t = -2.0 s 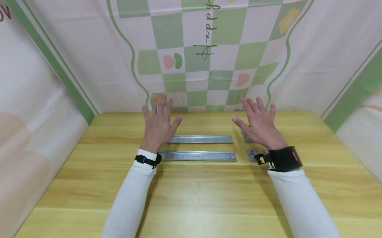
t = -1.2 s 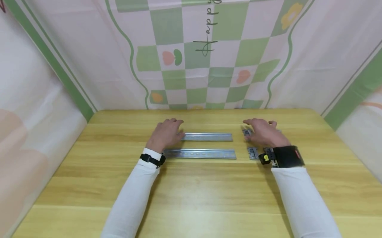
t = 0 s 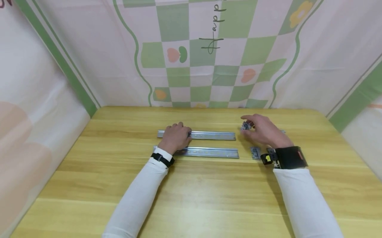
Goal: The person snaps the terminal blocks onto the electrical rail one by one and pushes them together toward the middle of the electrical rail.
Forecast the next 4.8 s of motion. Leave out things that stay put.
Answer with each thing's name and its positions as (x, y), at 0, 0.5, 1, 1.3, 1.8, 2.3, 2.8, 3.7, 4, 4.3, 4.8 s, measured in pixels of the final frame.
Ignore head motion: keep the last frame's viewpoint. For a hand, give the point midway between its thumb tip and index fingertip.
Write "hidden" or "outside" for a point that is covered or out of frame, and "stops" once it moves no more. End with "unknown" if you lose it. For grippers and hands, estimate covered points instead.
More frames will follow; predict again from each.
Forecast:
gray terminal block: (247, 126) (234, 124) (221, 127) (210, 130) (197, 128) (197, 129) (196, 130) stops
right hand: (249, 125) (239, 123) (228, 127) (219, 128) (205, 125) (206, 125) (204, 127) (202, 129) stops

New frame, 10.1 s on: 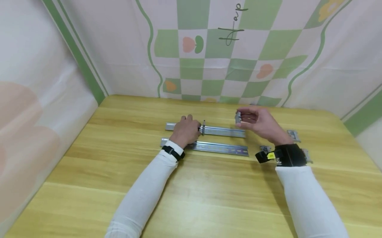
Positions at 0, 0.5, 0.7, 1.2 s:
gray terminal block: (238, 119) (213, 124) (210, 125) (208, 126)
right hand: (245, 118) (220, 121) (217, 122) (215, 124)

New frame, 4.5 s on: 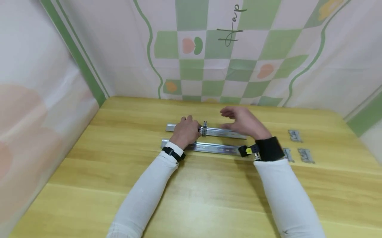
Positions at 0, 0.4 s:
right hand: (229, 120) (274, 122)

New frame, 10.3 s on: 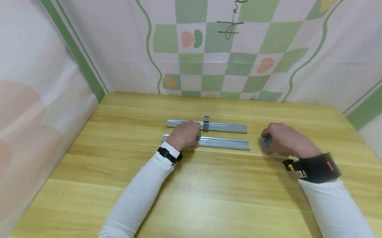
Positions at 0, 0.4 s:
gray terminal block: (266, 143) (238, 135)
right hand: (270, 145) (244, 134)

